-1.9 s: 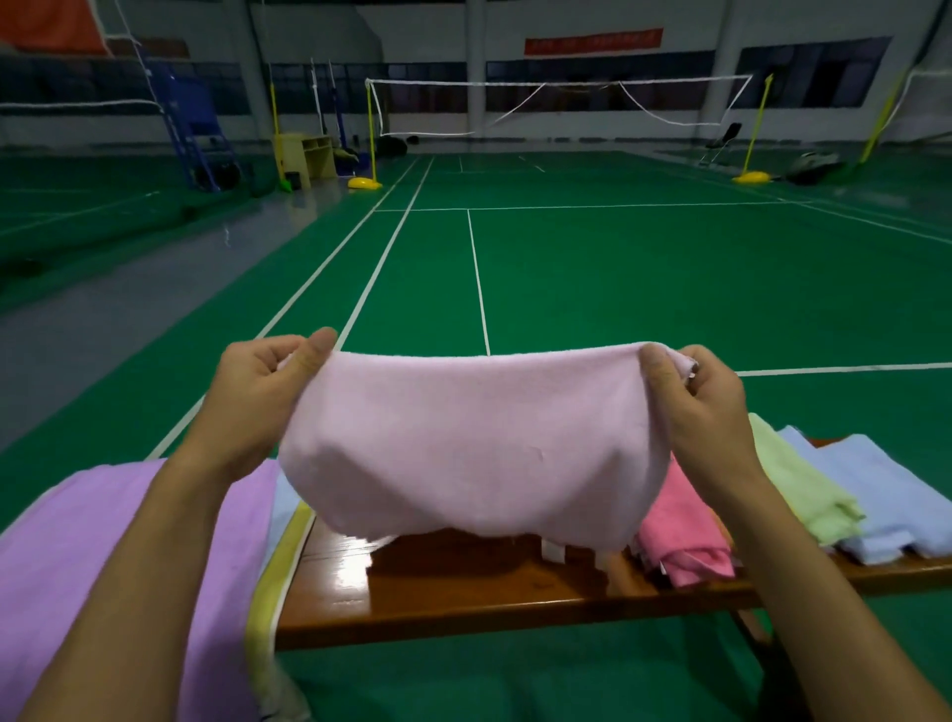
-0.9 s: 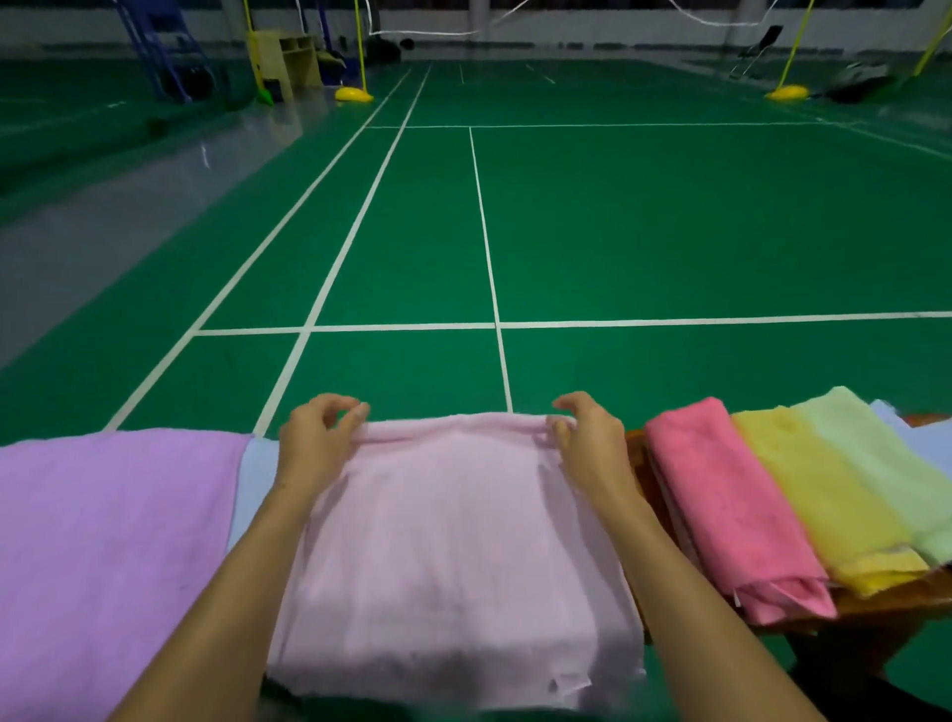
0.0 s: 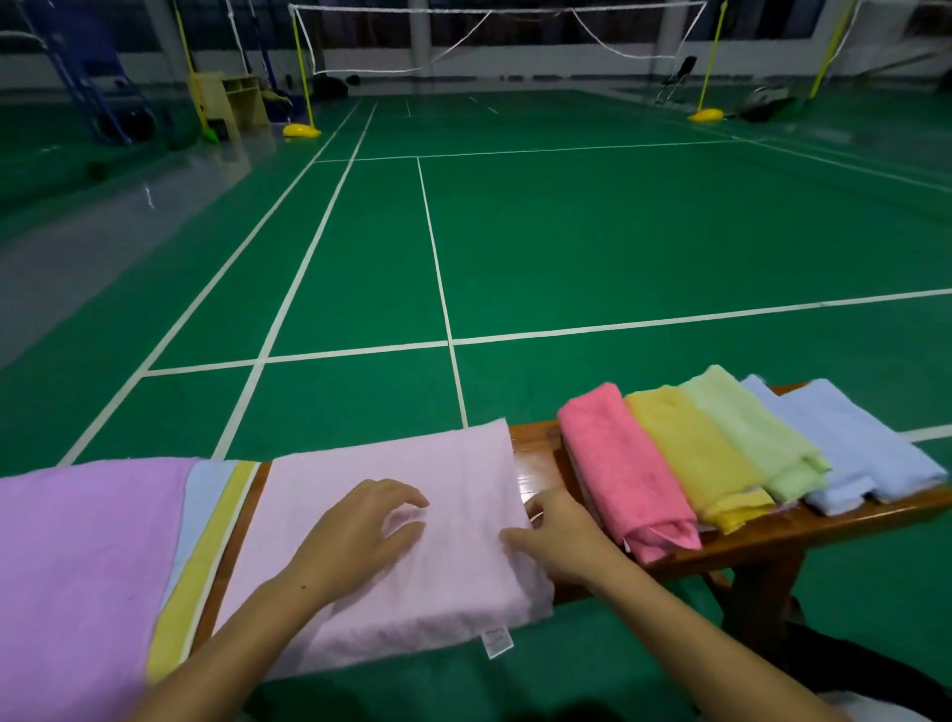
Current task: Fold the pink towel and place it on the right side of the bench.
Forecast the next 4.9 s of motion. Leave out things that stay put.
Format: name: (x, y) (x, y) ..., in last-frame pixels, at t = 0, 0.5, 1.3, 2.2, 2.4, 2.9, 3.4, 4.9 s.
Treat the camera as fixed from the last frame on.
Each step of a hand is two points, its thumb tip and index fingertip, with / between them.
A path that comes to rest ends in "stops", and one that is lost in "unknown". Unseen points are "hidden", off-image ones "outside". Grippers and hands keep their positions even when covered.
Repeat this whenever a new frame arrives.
pale pink towel: (405, 543) (386, 544) (377, 567) (349, 563) (357, 564) (382, 488) (407, 416) (429, 549)
left hand: (423, 519)/(427, 503) (475, 524)/(512, 496) (419, 489)/(428, 486) (381, 487)/(384, 487) (364, 483)/(360, 486) (332, 373)/(311, 365) (284, 321)/(279, 315) (376, 537)/(382, 515)
right hand: (507, 534)/(519, 530) (487, 534)/(486, 512) (485, 584)/(494, 575) (433, 477)/(425, 477) (441, 474)/(433, 466) (453, 373)/(451, 360) (466, 300)/(465, 292) (462, 512)/(460, 502)

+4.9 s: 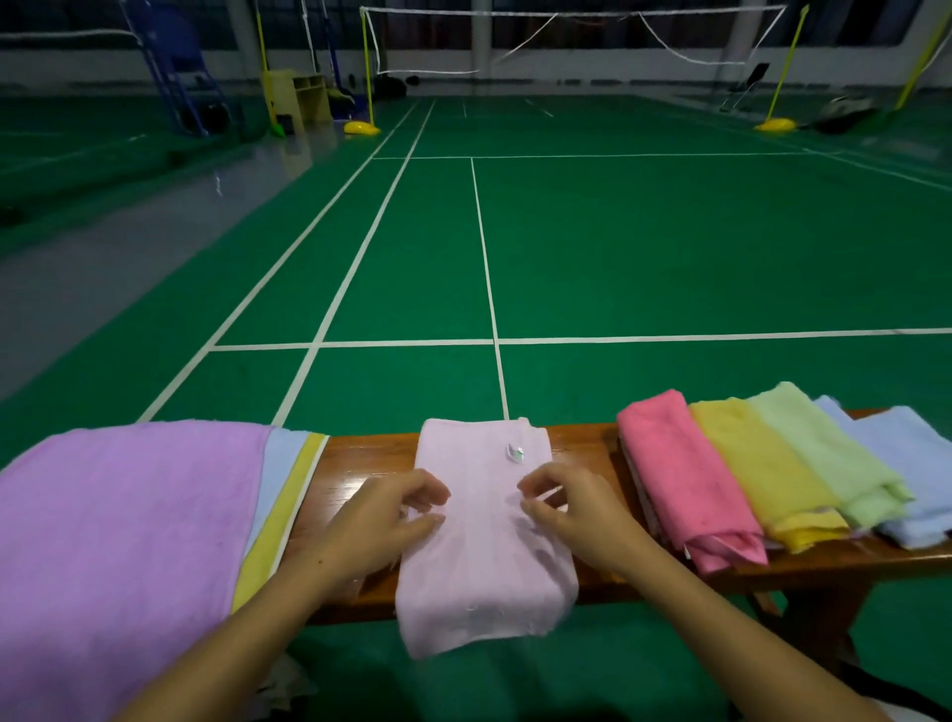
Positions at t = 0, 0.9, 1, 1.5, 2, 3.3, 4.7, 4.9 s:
pale pink towel: (485, 533) (490, 518) (490, 517) (488, 503) (487, 490) (494, 501) (489, 494) (486, 483)
left hand: (440, 514)/(447, 494) (456, 569)/(453, 532) (454, 577)/(451, 534) (455, 572)/(446, 534) (444, 530)/(439, 530) (416, 421)/(398, 411) (430, 558)/(438, 524) (433, 525)/(437, 506)
right hand: (524, 500)/(521, 491) (519, 568)/(520, 531) (524, 586)/(522, 541) (518, 541)/(523, 526) (532, 528)/(534, 522) (549, 428)/(564, 422) (538, 553)/(530, 500) (540, 531)/(533, 498)

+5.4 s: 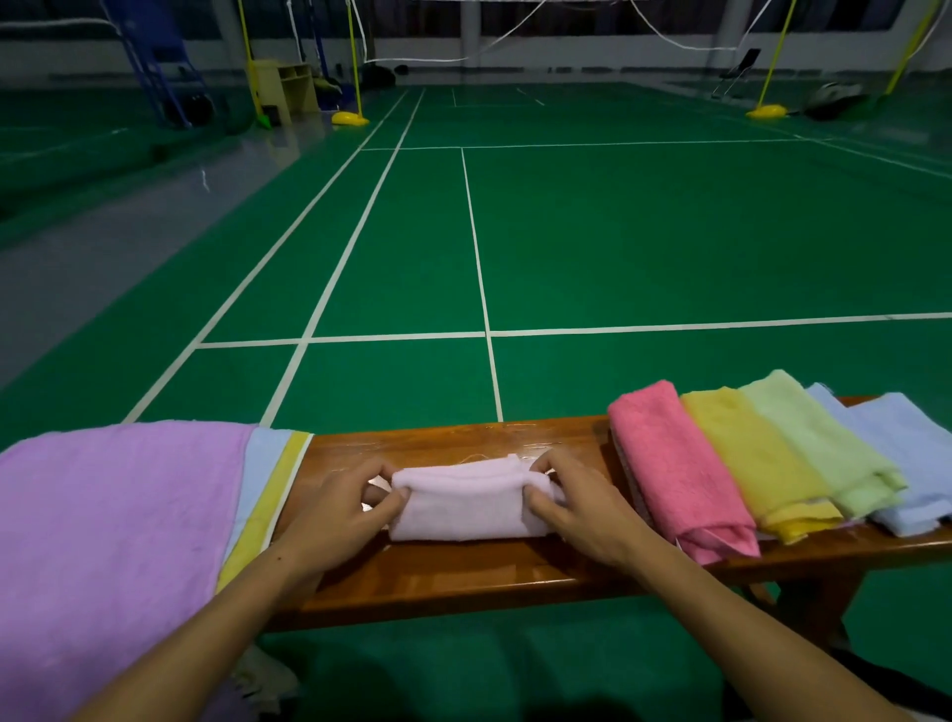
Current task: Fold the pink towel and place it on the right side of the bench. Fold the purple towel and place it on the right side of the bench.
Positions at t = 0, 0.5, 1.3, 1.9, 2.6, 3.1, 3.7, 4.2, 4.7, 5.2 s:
pale pink towel: (470, 500) (468, 518) (464, 516) (465, 523) (596, 486) (884, 421) (856, 433) (779, 387) stops
purple towel: (109, 548) (109, 548) (109, 548) (109, 548) (109, 548) (109, 548) (109, 548) (109, 548) (109, 548) (58, 585)
left hand: (406, 488)/(401, 494) (408, 497)/(388, 503) (434, 507)/(408, 459) (441, 472)/(435, 453) (542, 444)/(529, 427) (820, 367)/(791, 355) (839, 443)/(827, 394) (709, 354)/(709, 347) (155, 509)/(157, 501) (72, 548)/(60, 559)
right hand: (529, 490)/(534, 481) (516, 477)/(543, 469) (512, 500)/(508, 477) (445, 532)/(459, 468) (632, 483)/(607, 469) (930, 421)/(913, 405) (881, 442)/(858, 430) (802, 374)/(791, 358) (329, 485)/(328, 481) (191, 536)/(226, 546)

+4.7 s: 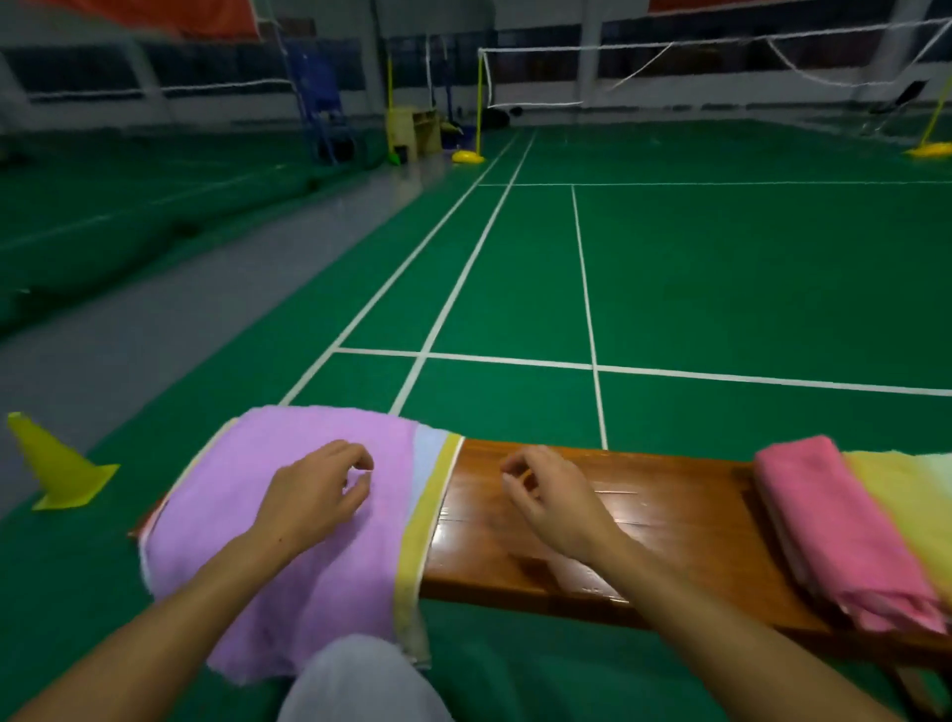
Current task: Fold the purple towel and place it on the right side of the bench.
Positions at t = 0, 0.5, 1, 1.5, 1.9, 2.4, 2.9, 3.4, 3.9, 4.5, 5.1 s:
purple towel: (283, 521) (293, 520) (383, 527) (622, 530) (609, 537) (616, 522) (634, 508) (653, 497) (654, 455) (721, 459) (606, 512)
left hand: (368, 476)/(368, 470) (296, 496)/(289, 502) (395, 476)/(388, 475) (580, 537)/(567, 493) (547, 511)/(517, 467) (532, 469)/(533, 461) (536, 414)/(537, 388) (527, 358)/(521, 333) (501, 323)/(504, 316) (515, 332)/(512, 342) (490, 383)/(480, 410)
right hand: (504, 479)/(502, 476) (379, 504)/(401, 518) (505, 440)/(508, 453) (712, 504)/(733, 519) (700, 522)/(708, 500) (704, 484)/(699, 477) (738, 440)/(743, 411) (786, 398)/(795, 359) (770, 356)/(798, 350) (872, 358)/(905, 388) (705, 418)/(719, 419)

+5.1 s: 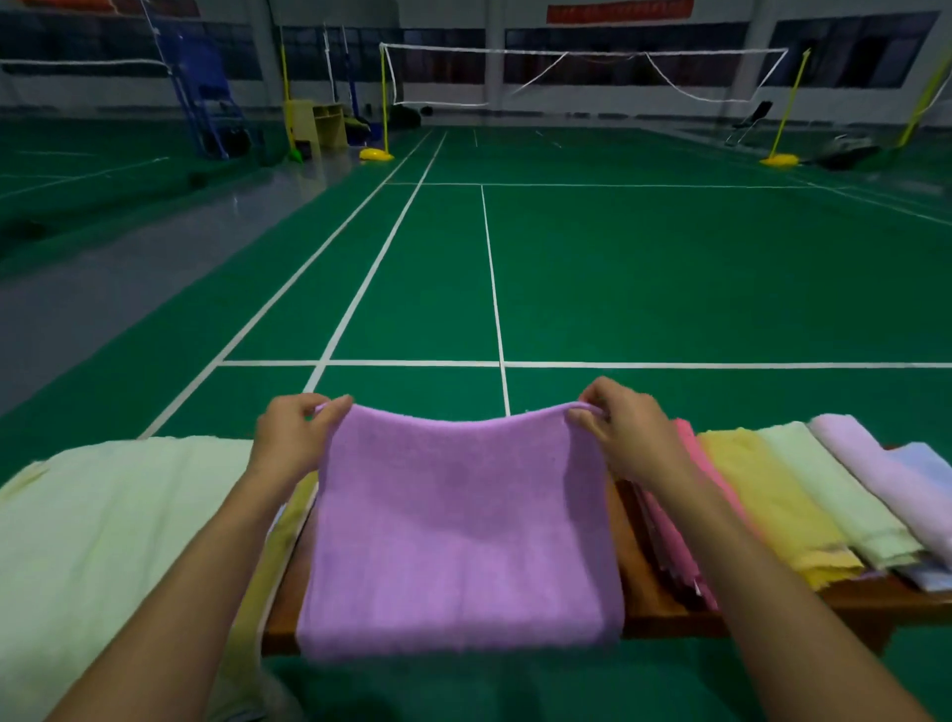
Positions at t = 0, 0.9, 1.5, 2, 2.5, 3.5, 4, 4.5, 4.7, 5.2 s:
purple towel: (463, 531) (465, 552) (463, 557) (454, 555) (452, 564) (440, 559) (434, 560) (435, 568) (436, 562) (478, 522)
left hand: (347, 396)/(338, 426) (404, 457)/(416, 435) (496, 515)/(506, 499) (533, 538)/(548, 523) (508, 501)/(513, 496) (473, 559)/(448, 549) (478, 587)/(454, 574) (466, 575)/(433, 561) (463, 569)/(430, 556) (448, 415)/(411, 417)
right hand: (571, 415)/(584, 415) (576, 501)/(595, 474) (569, 530)/(588, 539) (546, 546)/(537, 513) (554, 574)/(556, 555) (515, 494)/(508, 484) (493, 525)/(485, 519) (494, 512)/(494, 513) (493, 501)/(492, 503) (551, 419)/(558, 419)

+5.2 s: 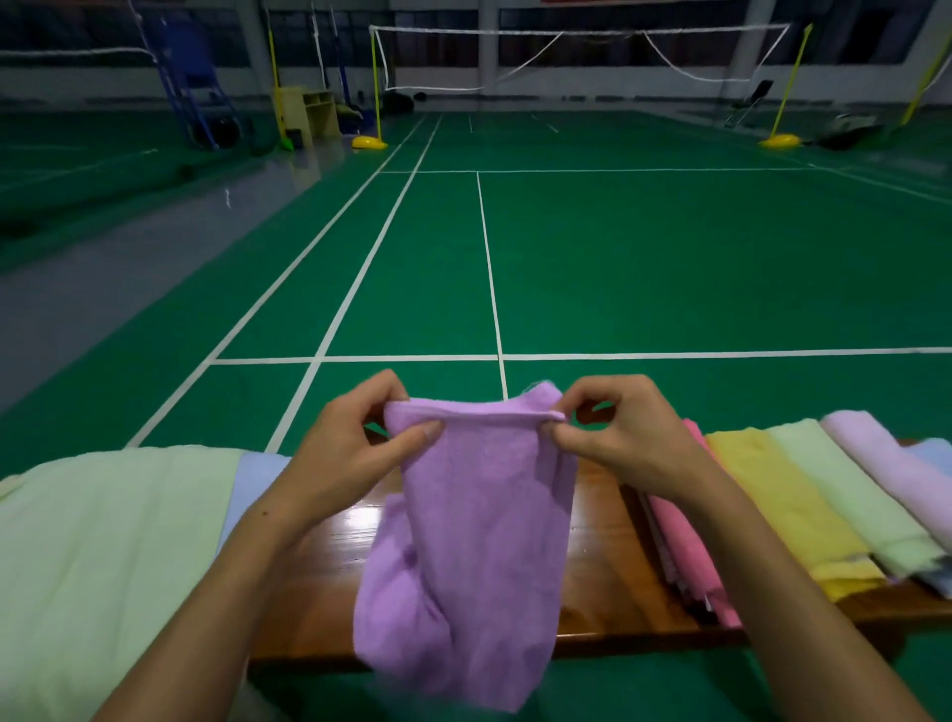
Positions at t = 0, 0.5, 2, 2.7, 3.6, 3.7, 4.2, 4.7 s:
purple towel: (473, 543) (481, 443) (486, 555) (485, 571) (490, 536) (489, 537) (493, 523) (506, 559)
left hand: (437, 427)/(397, 430) (413, 326)/(375, 322) (441, 439)/(432, 401) (444, 589)/(446, 567) (461, 619)/(448, 568) (458, 616)/(446, 573) (442, 578)/(439, 573) (465, 587)/(466, 539)
right hand: (552, 430)/(560, 429) (564, 332)/(573, 329) (531, 433)/(534, 415) (533, 575)/(529, 563) (537, 613)/(531, 566) (538, 606)/(533, 568) (541, 579)/(553, 578) (545, 557)/(529, 565)

